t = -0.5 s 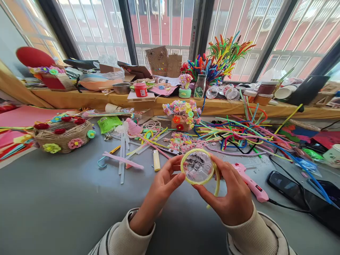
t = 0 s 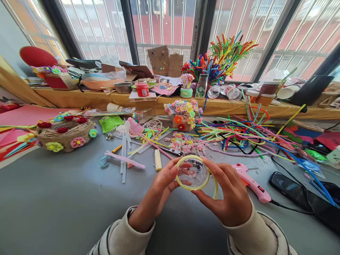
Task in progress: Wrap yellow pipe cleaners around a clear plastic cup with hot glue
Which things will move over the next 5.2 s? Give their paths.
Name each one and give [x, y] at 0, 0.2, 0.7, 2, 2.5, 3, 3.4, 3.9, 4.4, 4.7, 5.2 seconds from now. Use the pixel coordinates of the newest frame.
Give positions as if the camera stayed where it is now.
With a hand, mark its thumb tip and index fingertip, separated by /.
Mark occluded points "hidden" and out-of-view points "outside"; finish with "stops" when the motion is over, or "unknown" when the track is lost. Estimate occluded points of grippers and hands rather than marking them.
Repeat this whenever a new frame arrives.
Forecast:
clear plastic cup: [192, 172] [191, 171] [189, 173] [187, 166] [179, 161] [172, 157] [172, 156] [178, 160] [186, 166] stops
yellow pipe cleaner: [208, 181] [207, 181] [194, 167] [192, 174] [189, 142] [181, 135] [180, 134] [186, 143] [186, 153] stops
pink hot glue gun: [246, 176] [246, 176] [246, 176] [246, 176] [246, 176] [240, 174] [239, 173] [243, 154] [225, 150] stops
left hand: [177, 165]/[188, 158] [188, 178]/[185, 156] [184, 181]/[178, 154] [176, 185]/[189, 180] [170, 169]/[168, 154] [166, 161]/[161, 149] [165, 160]/[160, 148] [173, 166]/[171, 153] [181, 171]/[181, 158] stops
right hand: [196, 185]/[202, 160] [196, 184]/[202, 160] [198, 187]/[201, 164] [209, 180]/[205, 162] [236, 172]/[245, 155] [241, 184]/[250, 176] [240, 179]/[246, 175] [239, 164]/[253, 156] [221, 159]/[236, 150] stops

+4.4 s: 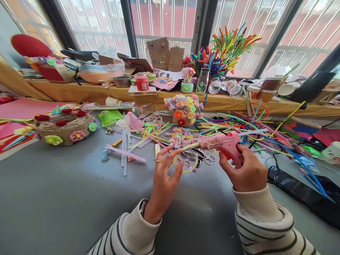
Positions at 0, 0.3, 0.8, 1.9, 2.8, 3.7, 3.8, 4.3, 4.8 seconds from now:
right hand: [221, 153]/[235, 145] [220, 154]/[233, 145] [223, 154]/[233, 146] [226, 154]/[236, 146] [226, 153]/[236, 147] [228, 154]/[237, 147] [228, 154]/[237, 147] [222, 155]/[238, 146] [225, 154]/[239, 147]

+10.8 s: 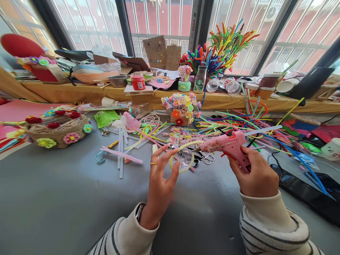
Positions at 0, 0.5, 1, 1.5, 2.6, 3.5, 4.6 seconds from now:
clear plastic cup: [182, 159] [183, 159] [183, 159] [177, 156] [155, 146] [183, 162] [180, 161]
yellow pipe cleaner: [186, 145] [186, 145] [187, 141] [189, 130] [160, 114] [193, 147] [186, 148]
pink hot glue gun: [232, 144] [231, 144] [240, 143] [247, 154] [251, 171] stops
left hand: [177, 165]/[177, 152] [178, 165]/[178, 152] [176, 164]/[174, 151] [167, 158]/[163, 145] [147, 146]/[147, 137] [174, 168]/[175, 154] [169, 166]/[169, 152]
right hand: [231, 155]/[239, 148] [231, 154]/[239, 147] [229, 154]/[247, 146] [243, 159]/[250, 163] [231, 240]/[229, 250] [219, 157]/[215, 143] [219, 164]/[209, 155]

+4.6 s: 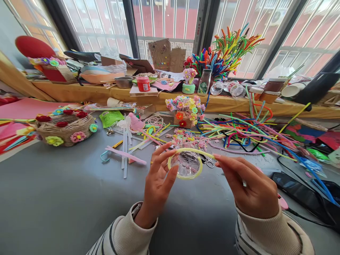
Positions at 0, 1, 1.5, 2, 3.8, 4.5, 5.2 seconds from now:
clear plastic cup: [186, 164] [184, 163] [184, 162] [183, 162] [197, 189] [190, 165] [185, 163]
yellow pipe cleaner: [191, 150] [189, 150] [188, 150] [188, 151] [209, 201] [201, 166] [192, 168]
right hand: [225, 168]/[215, 158] [221, 171]/[210, 160] [219, 172]/[209, 160] [218, 173]/[206, 161] [200, 187]/[197, 165] [218, 176]/[209, 167] [225, 174]/[218, 165]

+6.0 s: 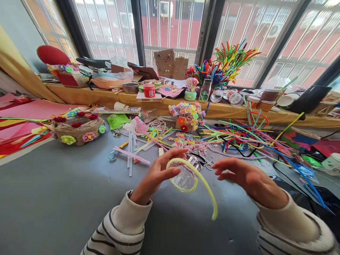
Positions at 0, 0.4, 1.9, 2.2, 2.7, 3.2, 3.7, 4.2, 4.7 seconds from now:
clear plastic cup: [186, 174] [191, 161] [190, 159] [191, 158] [191, 158] [192, 158] [193, 159] [195, 163] [196, 163]
yellow pipe cleaner: [199, 174] [205, 162] [194, 161] [195, 160] [196, 160] [197, 161] [200, 164] [203, 169] [203, 171]
left hand: [180, 170]/[186, 152] [185, 158]/[185, 142] [199, 177]/[180, 142] [197, 175]/[180, 142] [197, 174]/[182, 142] [196, 174]/[182, 142] [196, 175]/[182, 143] [198, 178]/[186, 145] [198, 180]/[186, 145]
right hand: [245, 177]/[216, 167] [207, 167]/[203, 169] [203, 168]/[202, 169] [204, 167]/[203, 168] [205, 167]/[204, 168] [207, 166]/[205, 168] stops

